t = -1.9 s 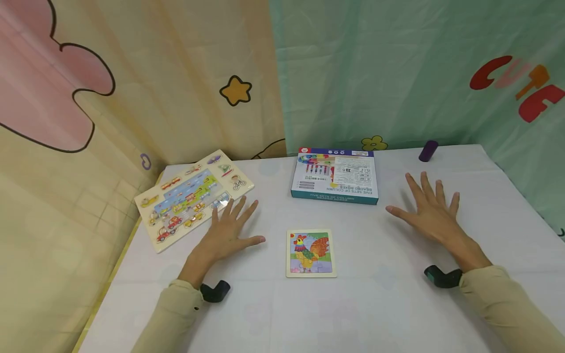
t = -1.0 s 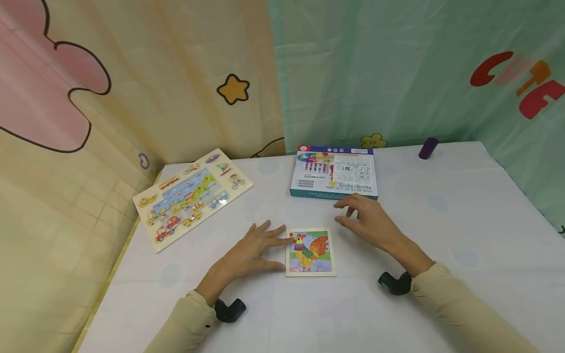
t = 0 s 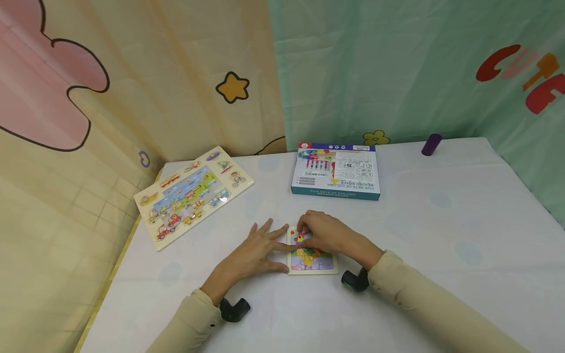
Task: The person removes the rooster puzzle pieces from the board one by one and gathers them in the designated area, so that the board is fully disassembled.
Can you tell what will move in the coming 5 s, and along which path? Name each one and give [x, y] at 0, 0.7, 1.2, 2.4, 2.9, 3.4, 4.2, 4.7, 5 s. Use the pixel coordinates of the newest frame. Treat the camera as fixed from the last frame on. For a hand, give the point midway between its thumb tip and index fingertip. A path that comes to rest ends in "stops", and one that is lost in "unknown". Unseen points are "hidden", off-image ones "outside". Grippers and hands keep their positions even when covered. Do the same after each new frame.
rooster head puzzle piece with red sun: [298, 236] [298, 236] [297, 236] [297, 236] [297, 235] [300, 233] [345, 231] stops
right hand: [297, 241] [296, 241] [297, 237] [295, 233] [295, 233] [298, 229] [344, 226] stops

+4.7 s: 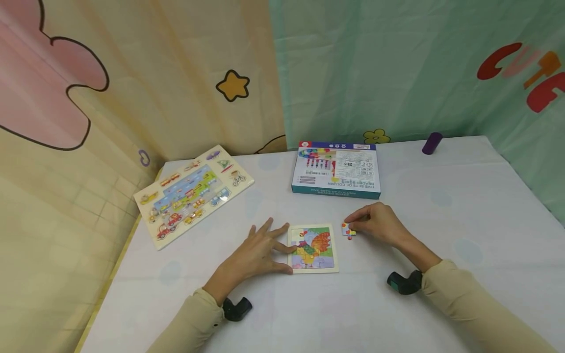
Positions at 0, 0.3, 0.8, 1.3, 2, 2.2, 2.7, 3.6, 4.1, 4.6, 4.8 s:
right hand: [348, 226] [347, 225] [348, 226] [346, 223] [301, 238] [302, 239] [302, 238] [303, 234] [304, 238] [307, 233] [316, 228]

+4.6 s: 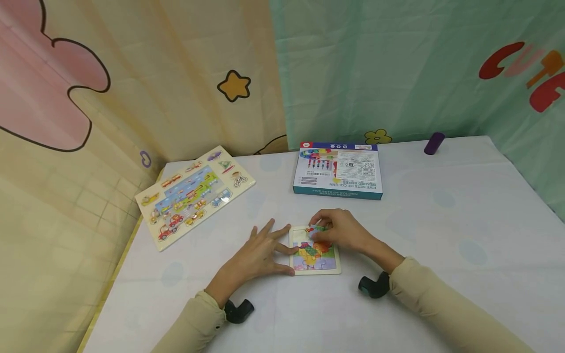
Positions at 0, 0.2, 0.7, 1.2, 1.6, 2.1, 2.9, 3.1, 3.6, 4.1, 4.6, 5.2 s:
blue sky puzzle piece with red comb: [316, 229] [322, 228] [350, 224] [365, 228] [366, 229] stops
right hand: [309, 234] [318, 229] [349, 224] [365, 227] [366, 227] [366, 228] [366, 227] [362, 224] [319, 230] stops

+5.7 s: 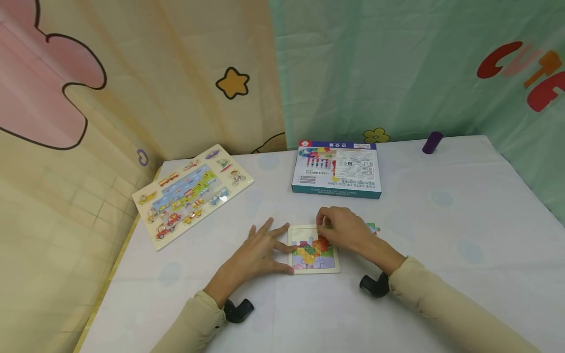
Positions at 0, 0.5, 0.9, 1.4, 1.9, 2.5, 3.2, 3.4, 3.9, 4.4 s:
green puzzle piece with orange tail: [324, 235] [326, 233] [351, 229] [385, 230] stops
right hand: [318, 230] [326, 229] [351, 224] [383, 224] [389, 224] [388, 224] [388, 223] [389, 224] [367, 225] [309, 244]

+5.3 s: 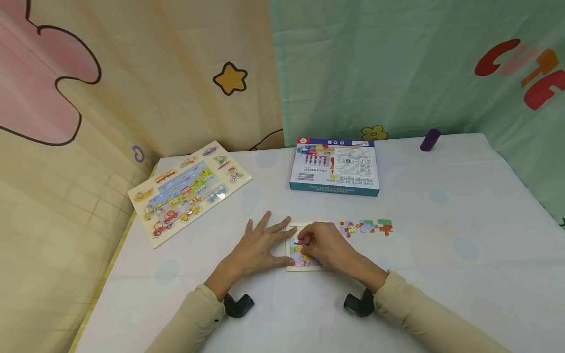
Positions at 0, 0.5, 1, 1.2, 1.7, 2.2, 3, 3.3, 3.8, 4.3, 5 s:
rooster chest puzzle piece: [297, 247] [297, 247] [297, 246] [297, 246] [314, 241] [346, 244] [349, 245] [350, 245] [349, 246] [349, 246] hidden
right hand: [298, 248] [298, 248] [298, 246] [298, 247] [322, 242] [348, 242] [352, 243] [352, 243] [353, 244] [352, 244] [330, 240]

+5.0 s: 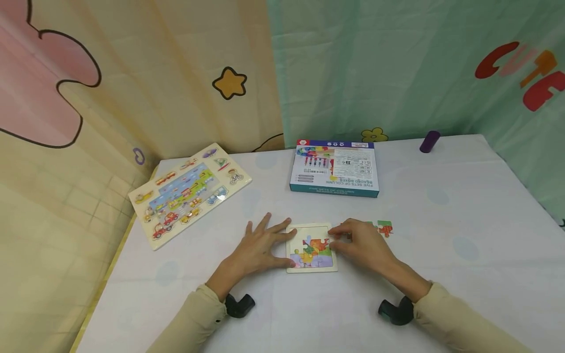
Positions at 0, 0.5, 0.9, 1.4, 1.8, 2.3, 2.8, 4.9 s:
rooster body puzzle piece: [309, 247] [309, 247] [310, 247] [310, 245] [310, 245] [321, 247] [352, 246] [371, 248]
right hand: [330, 241] [312, 249] [312, 249] [312, 248] [311, 246] [324, 244] [355, 240] [374, 244]

